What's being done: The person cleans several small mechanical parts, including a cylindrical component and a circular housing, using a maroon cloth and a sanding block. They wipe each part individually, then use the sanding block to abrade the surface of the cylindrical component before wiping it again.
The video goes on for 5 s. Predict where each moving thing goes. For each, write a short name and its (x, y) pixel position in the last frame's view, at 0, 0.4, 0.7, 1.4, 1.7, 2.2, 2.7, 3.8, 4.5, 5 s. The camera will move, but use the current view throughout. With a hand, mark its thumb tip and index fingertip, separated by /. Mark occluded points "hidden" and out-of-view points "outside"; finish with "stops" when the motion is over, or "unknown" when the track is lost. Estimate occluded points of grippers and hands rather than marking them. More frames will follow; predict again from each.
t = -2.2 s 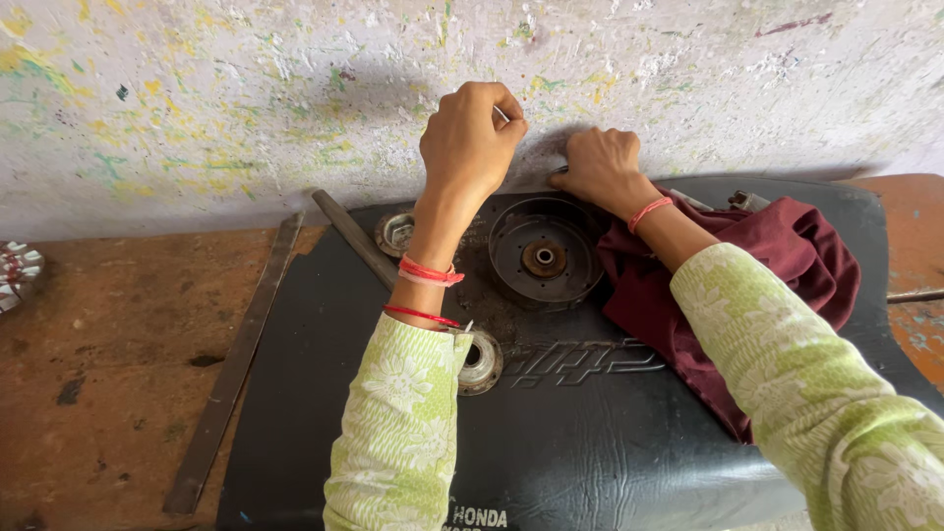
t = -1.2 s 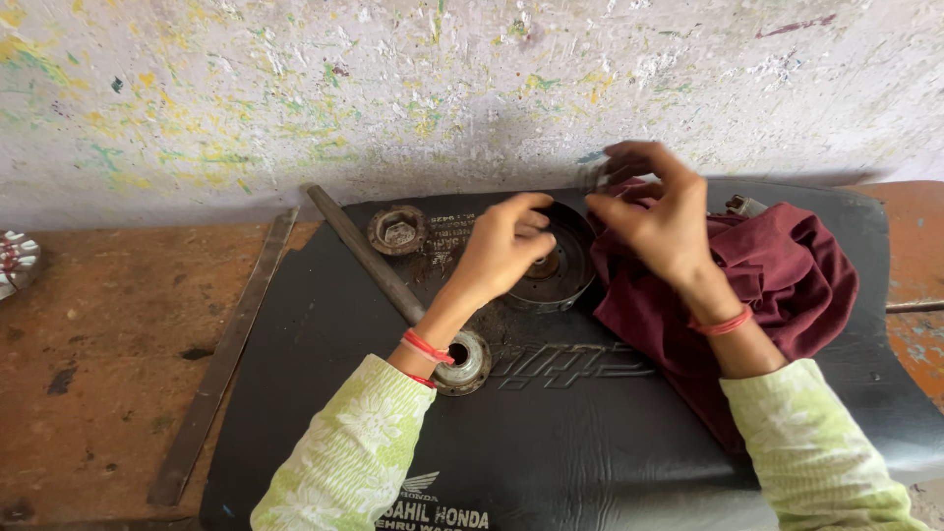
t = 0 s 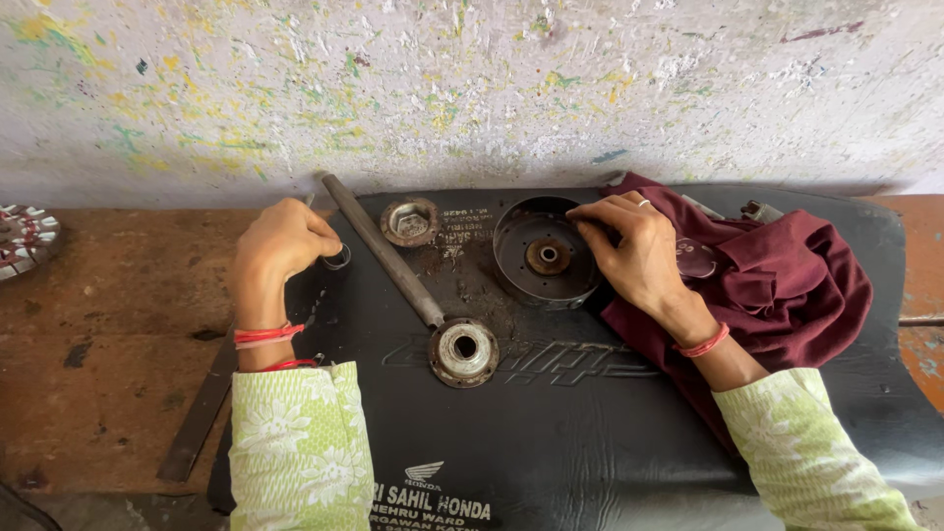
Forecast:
flat brown washer: (549, 257) (549, 257) (552, 243) (559, 216) (554, 210) (555, 247) stops
left hand: (333, 249)/(329, 242) (541, 245)/(540, 217) (556, 272)/(553, 236) (547, 220)/(541, 217) (547, 198)/(540, 202) (542, 192)/(535, 175) (224, 292)/(200, 277) (205, 405)/(197, 380) (209, 362)/(165, 310) (573, 116)/(563, 92)
right hand: (582, 229)/(574, 215) (594, 219)/(587, 200) (591, 225)/(585, 208) (583, 243)/(576, 213) (583, 234)/(584, 197) (593, 214)/(584, 188) (600, 214)/(586, 196) (593, 218)/(586, 204) (602, 215)/(607, 211) (606, 219)/(583, 196)

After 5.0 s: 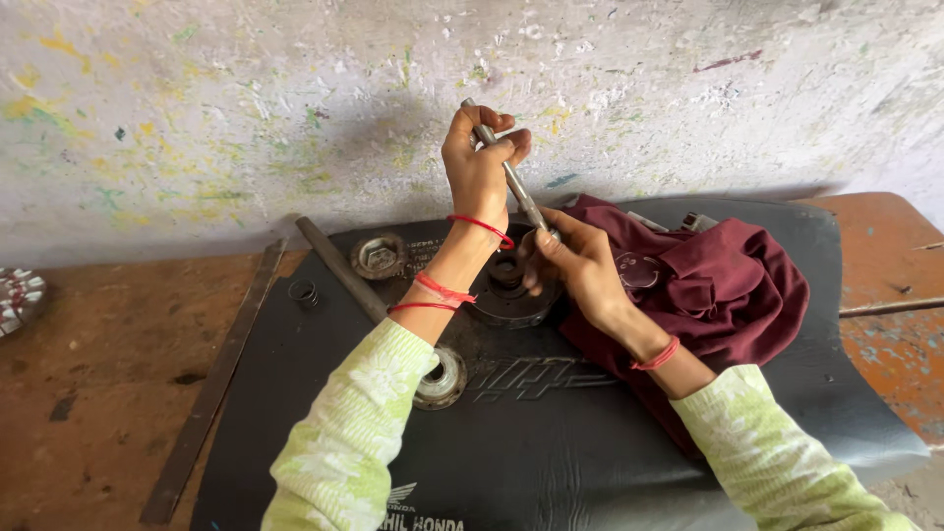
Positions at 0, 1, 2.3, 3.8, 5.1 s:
steel shaft with ball end: (510, 177) (495, 170) (473, 149) (507, 205) (303, 261)
shiny silver round bushing: hidden (532, 160) (534, 124) (563, 219) (559, 218)
left hand: (509, 141)/(497, 121) (514, 174)/(534, 188) (497, 161)/(513, 172) (534, 226)/(539, 210) (329, 239)/(326, 224)
right hand: (541, 231)/(524, 212) (605, 231)/(621, 202) (608, 192)/(632, 181) (560, 217)/(552, 207) (549, 225)/(553, 208)

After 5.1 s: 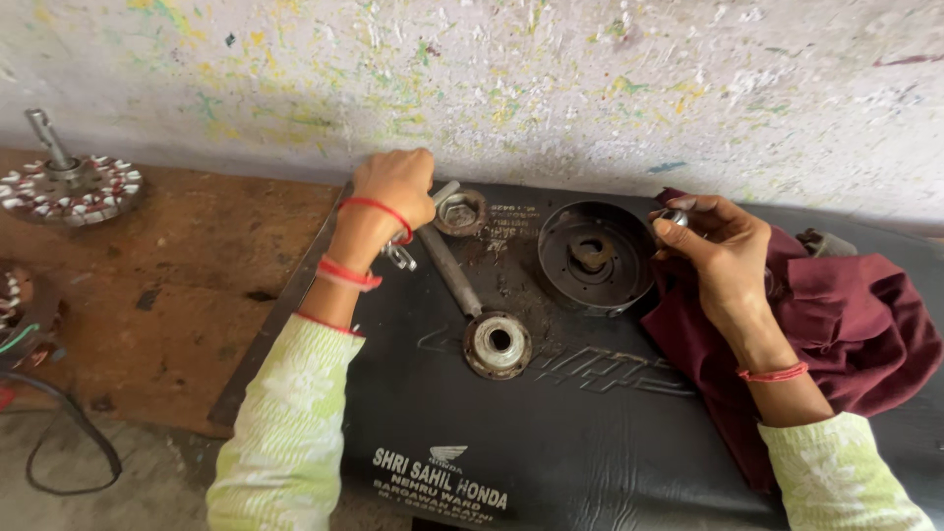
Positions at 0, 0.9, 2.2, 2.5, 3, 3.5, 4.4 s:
flat brown washer: (590, 254) (597, 257) (599, 203) (622, 225) (612, 246) (604, 265) (604, 265)
dark round bushing: hidden hidden (617, 261) (684, 202) (664, 216) (546, 168) hidden
steel shaft with ball end: (422, 221) (419, 275) stops
shiny silver round bushing: (676, 218) (699, 254) hidden hidden hidden (673, 233) (658, 219)
left hand: (421, 201)/(420, 185) (574, 249)/(590, 239) (599, 192)/(587, 194) (612, 234)/(604, 227) (662, 259)/(674, 193) (561, 183)/(553, 149) (322, 238)/(308, 228)
right hand: (662, 225)/(670, 207) (683, 235)/(680, 217) (615, 278)/(623, 250) (679, 214)/(677, 202) (682, 212)/(668, 230) (689, 239)/(678, 199) (683, 204)/(645, 214)

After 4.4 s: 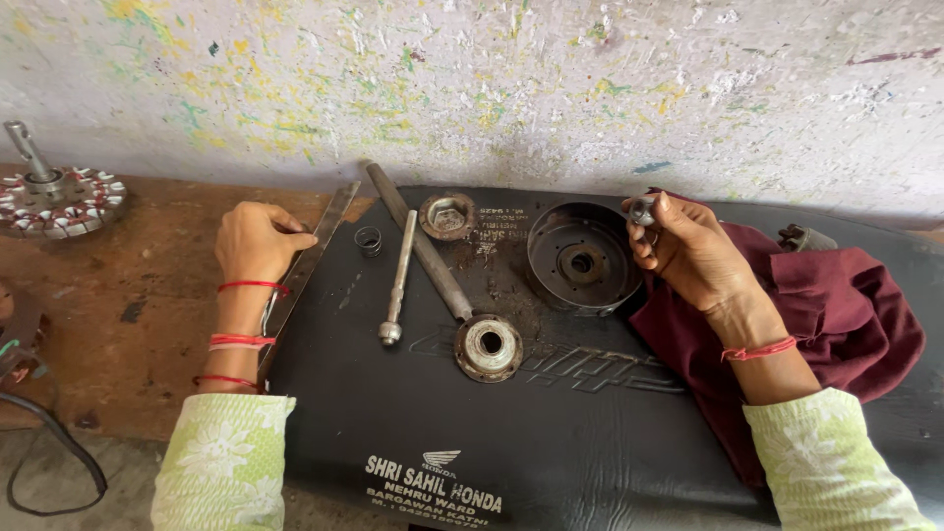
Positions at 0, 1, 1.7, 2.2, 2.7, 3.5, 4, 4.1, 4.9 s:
flat brown washer: (581, 264) (581, 264) (581, 264) (581, 264) (581, 264) (581, 264) (581, 264) (594, 255) (616, 211)
shiny silver round bushing: (642, 212) (597, 245) (598, 249) (597, 248) (594, 247) (599, 250) (598, 246) (598, 244) hidden
left hand: (309, 238)/(294, 228) (581, 255)/(605, 196) (570, 240)/(601, 201) (573, 244)/(597, 209) (577, 251)/(594, 211) (581, 259)/(596, 253) (567, 241)/(593, 205) (569, 240)/(594, 202) (620, 233)/(619, 179)
right hand: (666, 196)/(629, 207) (603, 263)/(597, 224) (635, 255)/(613, 247) (626, 260)/(604, 247) (609, 247)/(599, 233) (679, 221)/(654, 207) (606, 260)/(607, 243) (603, 260)/(602, 242) (626, 221)/(631, 206)

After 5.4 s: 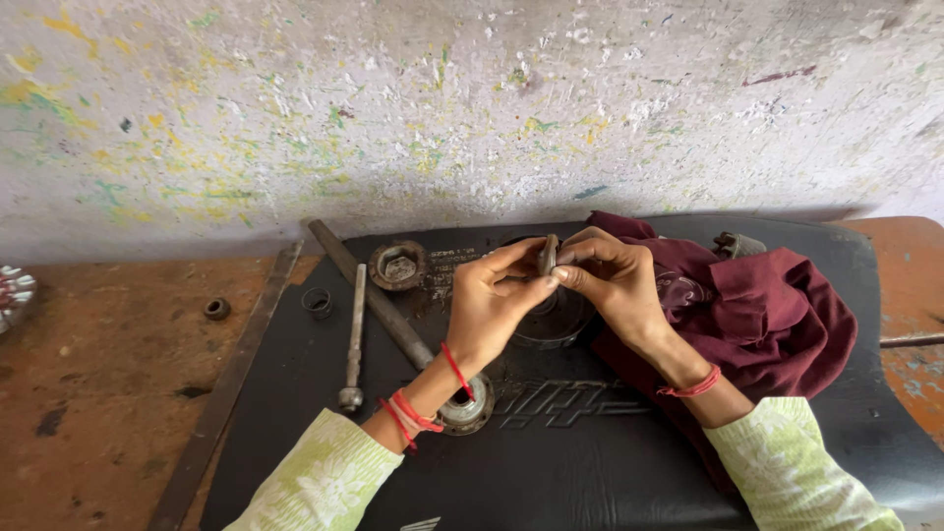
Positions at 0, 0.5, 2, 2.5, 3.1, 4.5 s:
flat brown washer: (549, 257) (544, 260) (587, 239) (585, 242) (585, 242) (594, 240)
shiny silver round bushing: hidden (542, 257) (483, 229) (489, 238) (510, 240) hidden
left hand: (554, 279)/(552, 238) (524, 262)/(536, 241) (490, 242)/(480, 210) (493, 248)/(491, 223) (490, 234)/(518, 226) (543, 306)/(538, 303)
right hand: (558, 275)/(556, 263) (568, 261)/(562, 229) (595, 238)/(590, 237) (593, 240)/(588, 237) (592, 241)/(588, 235) (605, 233)/(607, 223)

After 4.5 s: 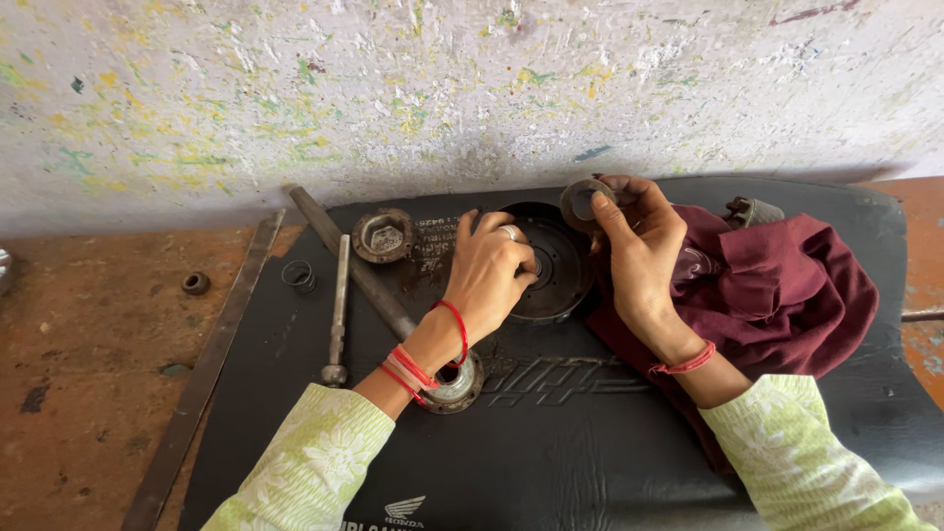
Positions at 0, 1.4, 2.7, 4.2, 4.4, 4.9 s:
flat brown washer: (587, 205) (569, 215) stops
left hand: (532, 278)/(526, 274) (527, 280)/(531, 241) (527, 281)/(532, 263) stops

